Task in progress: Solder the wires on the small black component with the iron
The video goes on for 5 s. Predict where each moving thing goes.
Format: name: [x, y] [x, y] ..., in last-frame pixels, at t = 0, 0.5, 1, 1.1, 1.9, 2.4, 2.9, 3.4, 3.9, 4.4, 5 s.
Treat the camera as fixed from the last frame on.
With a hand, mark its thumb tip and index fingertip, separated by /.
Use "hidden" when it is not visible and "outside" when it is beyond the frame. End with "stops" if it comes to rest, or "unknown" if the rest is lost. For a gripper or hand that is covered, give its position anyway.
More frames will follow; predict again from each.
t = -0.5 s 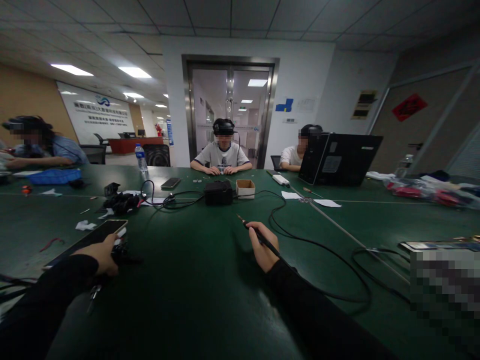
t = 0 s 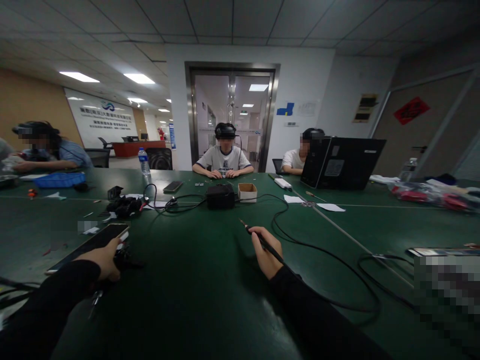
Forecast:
black cylindrical component with metal tip: hidden hidden [217, 246] [226, 242] [235, 242] stops

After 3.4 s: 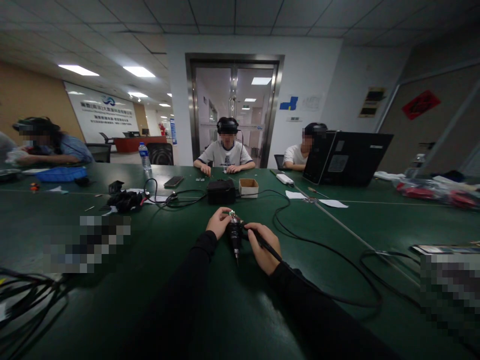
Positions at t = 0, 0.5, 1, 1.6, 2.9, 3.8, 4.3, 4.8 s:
black corded soldering iron: [257, 236] [257, 237] [257, 236] [257, 236] [266, 234] [301, 233] [280, 256] [275, 241]
black cylindrical component with metal tip: [234, 234] [234, 234] [234, 235] [234, 235] [236, 236] [135, 254] [120, 257] [127, 255]
left hand: [231, 218]/[231, 212] [232, 217]/[231, 212] [230, 217]/[231, 212] [231, 217]/[231, 211] [242, 243]/[233, 221] [141, 259]/[144, 233] [125, 265]/[130, 236] [137, 260]/[138, 236]
right hand: [250, 231]/[245, 229] [249, 231]/[244, 229] [250, 232]/[244, 229] [250, 232]/[245, 230] [259, 228]/[254, 226] [300, 234]/[296, 227] [270, 246]/[272, 250] [267, 236]/[269, 237]

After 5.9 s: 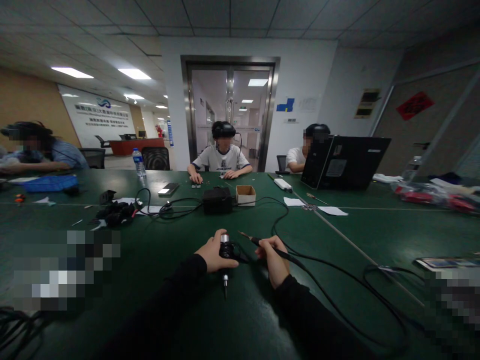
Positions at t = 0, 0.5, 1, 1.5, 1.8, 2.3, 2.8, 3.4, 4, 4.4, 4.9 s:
black corded soldering iron: [268, 248] [267, 246] [266, 246] [263, 245] [257, 247] [250, 251] [248, 253] stops
left hand: [237, 263]/[225, 232] [224, 227]/[226, 234] [220, 226]/[225, 230] [219, 227]/[224, 230] [220, 232]/[224, 227] stops
right hand: [260, 240]/[264, 245] [258, 239]/[260, 245] [257, 238]/[261, 246] [255, 237]/[255, 236] [249, 244]/[250, 240] [242, 248]/[243, 248] [240, 250]/[239, 250] stops

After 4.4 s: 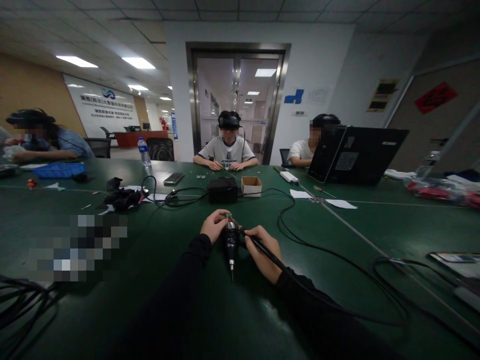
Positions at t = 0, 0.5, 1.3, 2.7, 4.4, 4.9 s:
black corded soldering iron: [255, 240] [256, 241] [257, 241] [268, 239] stops
black cylindrical component with metal tip: [230, 243] [231, 243] [231, 244] [232, 245] hidden [181, 239]
left hand: [229, 221]/[230, 215] [228, 221]/[230, 215] [228, 220]/[230, 215] [243, 253]/[234, 224] unknown
right hand: [247, 238]/[246, 237] [248, 237]/[247, 237] [249, 239]/[247, 239] [258, 232]/[256, 229] stops

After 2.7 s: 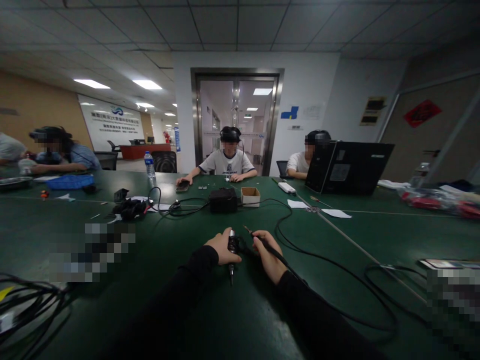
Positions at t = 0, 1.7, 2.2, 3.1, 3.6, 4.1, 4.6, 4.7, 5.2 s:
black cylindrical component with metal tip: [232, 251] hidden [185, 245] [237, 253] stops

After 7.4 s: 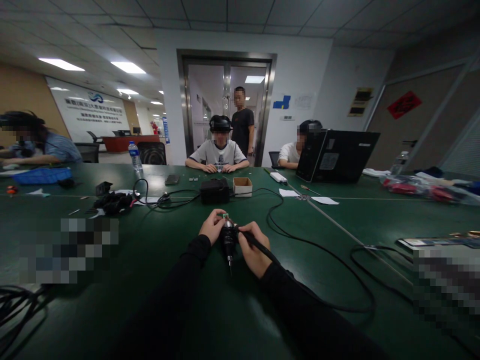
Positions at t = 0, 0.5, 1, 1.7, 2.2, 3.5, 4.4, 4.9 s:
black corded soldering iron: [248, 236] [249, 236] [254, 232] [256, 228] [257, 228] [261, 231] [268, 237] [267, 237]
black cylindrical component with metal tip: [229, 240] [229, 239] [229, 243] [228, 242] [228, 242] [229, 242] [130, 242] [115, 245]
left hand: [226, 220]/[225, 214] [226, 220]/[226, 214] [225, 220]/[225, 217] [222, 222]/[226, 220] [221, 223]/[226, 225] [241, 243]/[228, 221] [134, 248]/[135, 227] [119, 251]/[119, 230]
right hand: [241, 234]/[240, 234] [241, 234]/[241, 234] [246, 227]/[246, 227] [248, 224]/[248, 223] [249, 224]/[248, 223] [252, 225]/[252, 225] [259, 230]/[259, 230] [257, 230]/[257, 230]

